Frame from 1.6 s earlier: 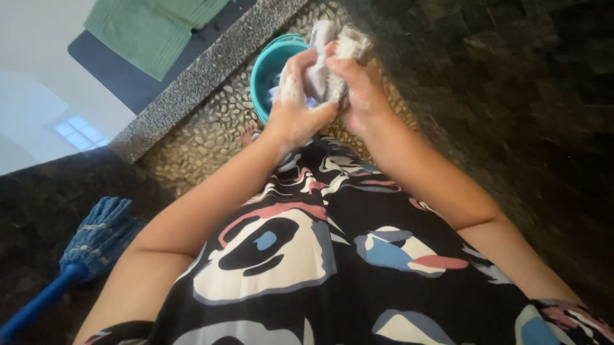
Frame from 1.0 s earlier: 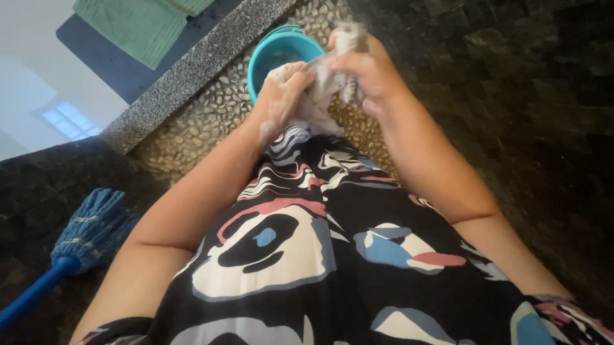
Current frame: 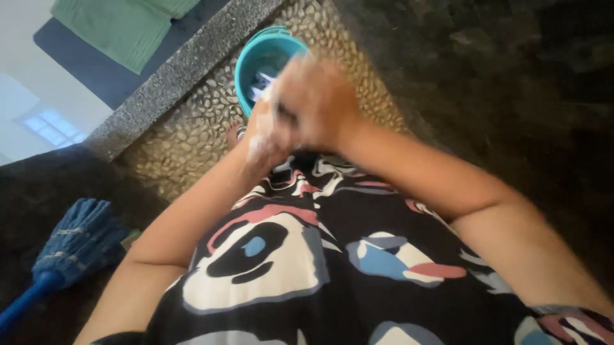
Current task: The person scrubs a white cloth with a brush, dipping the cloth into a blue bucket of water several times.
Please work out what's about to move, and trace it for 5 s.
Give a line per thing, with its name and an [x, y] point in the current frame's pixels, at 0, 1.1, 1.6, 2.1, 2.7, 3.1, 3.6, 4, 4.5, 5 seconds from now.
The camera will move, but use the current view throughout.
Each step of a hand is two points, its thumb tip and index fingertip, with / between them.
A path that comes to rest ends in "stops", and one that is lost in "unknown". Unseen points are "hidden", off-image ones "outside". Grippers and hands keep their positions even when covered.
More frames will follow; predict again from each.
white cloth: [273, 93] [317, 101] [283, 87] [309, 100] [310, 114] [295, 101] [315, 96] [342, 87] [328, 67] [325, 67]
white-bristled scrub brush: [291, 96] hidden [306, 91] [307, 83] [309, 73] [332, 84] [353, 94] [373, 93] stops
left hand: [299, 95]/[310, 76] [295, 105]/[317, 77] [305, 92]/[320, 72] [283, 106]/[310, 63] [294, 106]/[307, 90] [273, 106]/[294, 63] [310, 75]/[327, 75] [307, 113]/[304, 97] [284, 58]/[288, 53] [284, 53]/[297, 57]

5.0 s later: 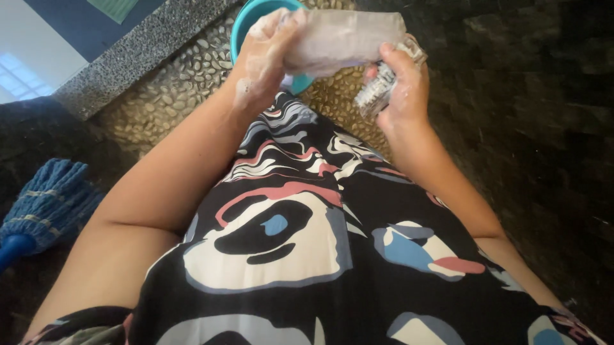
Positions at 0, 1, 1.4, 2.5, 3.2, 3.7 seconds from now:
white cloth: [341, 40] [327, 20] [306, 38] [305, 84] [311, 61] [322, 38]
white-bristled scrub brush: [384, 81] [366, 82] [355, 96] hidden [345, 87] [365, 74]
left hand: [300, 14]/[312, 23] [294, 12]/[298, 11] [266, 9]/[290, 7] [312, 41]/[331, 31] [298, 17]/[326, 27] [289, 19]/[263, 28]
right hand: [385, 49]/[386, 43] [382, 31]/[372, 42] [363, 53]/[356, 62] [290, 38]/[306, 12] [344, 59]/[325, 34] [354, 56]/[346, 27]

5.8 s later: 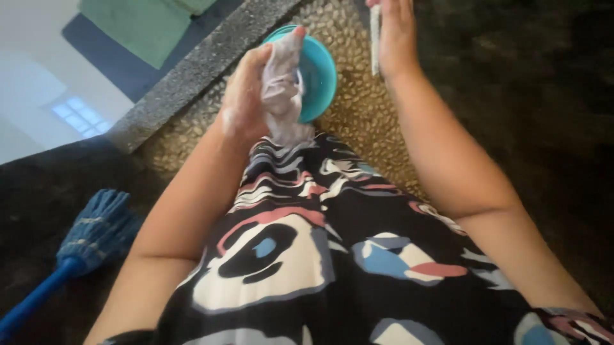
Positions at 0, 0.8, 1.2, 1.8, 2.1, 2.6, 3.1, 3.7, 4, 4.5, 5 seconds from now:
white cloth: [283, 88] [280, 43] [279, 42] [278, 63] [290, 71] [343, 6] outside [268, 40] [253, 52] [282, 61] [284, 28]
white-bristled scrub brush: hidden [282, 62] [349, 94] [331, 121] [344, 125] [375, 42] [346, 26] hidden hidden hidden hidden
left hand: [268, 51]/[298, 37] [269, 6]/[288, 9] outside/[283, 3] [271, 56]/outside [268, 41]/[276, 36] [335, 7]/outside [309, 25]/outside [272, 52]/[253, 24] [280, 75]/[275, 33] [273, 62]/[281, 27] [294, 13]/outside

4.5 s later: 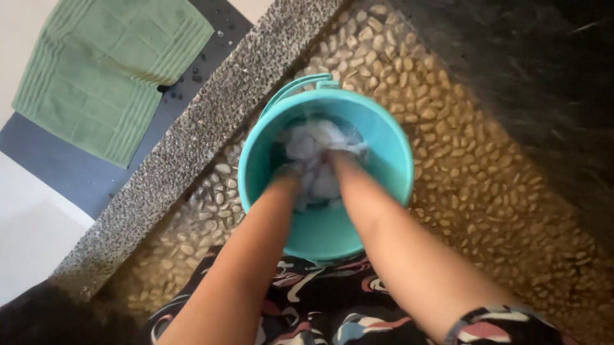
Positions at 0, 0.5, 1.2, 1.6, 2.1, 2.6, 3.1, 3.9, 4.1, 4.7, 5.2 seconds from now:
white cloth: [317, 158] [327, 176] [268, 210] [297, 172] [314, 156] [328, 232] [330, 267] [345, 245] [363, 241] [425, 264] [495, 267]
white-bristled scrub brush: hidden hidden hidden [345, 237] [392, 217] [376, 295] [445, 292] [427, 229] [435, 248] [494, 282] [596, 326]
left hand: [307, 172]/[315, 130] [338, 150]/[316, 119] [294, 142]/[288, 123] [291, 148]/[292, 138] [272, 136]/[275, 145] [349, 260]/[322, 192] [274, 282]/[247, 265] [295, 240]/[339, 220] [324, 224]/[361, 214] [413, 242]/[426, 245] [467, 249]/[471, 240]
right hand: [326, 155]/[333, 144] [284, 232]/[302, 217] [282, 220]/[282, 196] [305, 176]/[316, 147] [357, 152]/[344, 142] [349, 233]/[344, 216] [462, 198]/[464, 193] [441, 195]/[425, 201] [432, 223]/[425, 216] [455, 265]/[455, 251] [587, 282]/[574, 273]

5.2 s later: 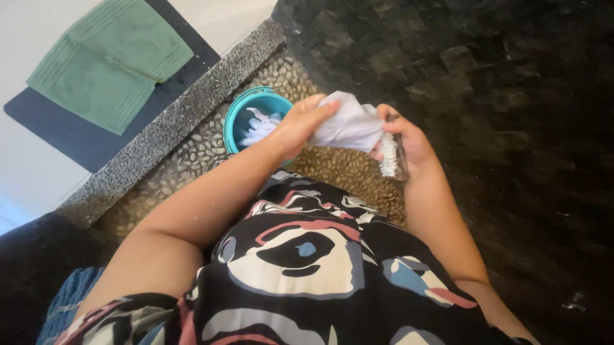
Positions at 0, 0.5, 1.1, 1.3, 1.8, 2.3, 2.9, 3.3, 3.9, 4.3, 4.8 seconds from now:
white cloth: [347, 123] [334, 123] [320, 123] [319, 134] [309, 114] [317, 110] [285, 90] [322, 96] [315, 101] [301, 99] [318, 109]
white-bristled scrub brush: [391, 153] [368, 152] [334, 111] [332, 110] [319, 103] [338, 86] [372, 94] [388, 98] [360, 116] [312, 85] [327, 113]
left hand: [332, 107]/[338, 112] [320, 100]/[334, 101] [323, 109]/[332, 107] [313, 104]/[327, 104] [312, 98]/[325, 96] [312, 95]/[326, 89] [310, 94]/[326, 90] [301, 80]/[323, 78] [294, 78]/[321, 79] [296, 84]/[317, 81] [297, 92]/[320, 94]
right hand: [386, 123]/[383, 122] [361, 126]/[359, 123] [317, 118]/[343, 89] [307, 114]/[324, 81] [299, 115]/[308, 90] [311, 101]/[318, 90] [316, 84]/[322, 64] [419, 76]/[395, 72] [383, 81]/[346, 84] [305, 69]/[329, 29] [347, 66]/[355, 50]

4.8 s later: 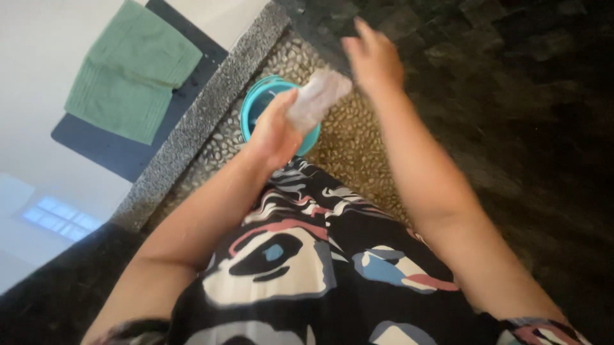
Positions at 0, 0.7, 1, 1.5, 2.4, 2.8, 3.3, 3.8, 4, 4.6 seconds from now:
white cloth: [319, 99] [327, 116] [322, 104] [332, 108] [311, 106] [309, 111] [273, 93] [273, 99] [293, 103] [300, 97]
white-bristled scrub brush: [329, 101] [354, 129] [364, 124] [350, 127] [347, 114] [344, 123] [265, 137] [354, 103] [329, 146] [345, 124]
left hand: [292, 86]/[317, 82] [310, 96]/[322, 93] [278, 95]/[278, 92] [328, 119]/[322, 114] [302, 112]/[296, 113] [287, 78]/[303, 85] [266, 66]/[280, 89] [250, 52]/[255, 81] [270, 46]/[274, 78] [200, 57]/[206, 68]
right hand: [342, 44]/[350, 24] [347, 102]/[347, 95] [367, 92]/[371, 85] [360, 90]/[360, 87] [333, 95]/[334, 78] [334, 95]/[338, 83] [258, 132]/[258, 96] [336, 75]/[336, 70] [315, 118]/[312, 104] [346, 85]/[337, 86]

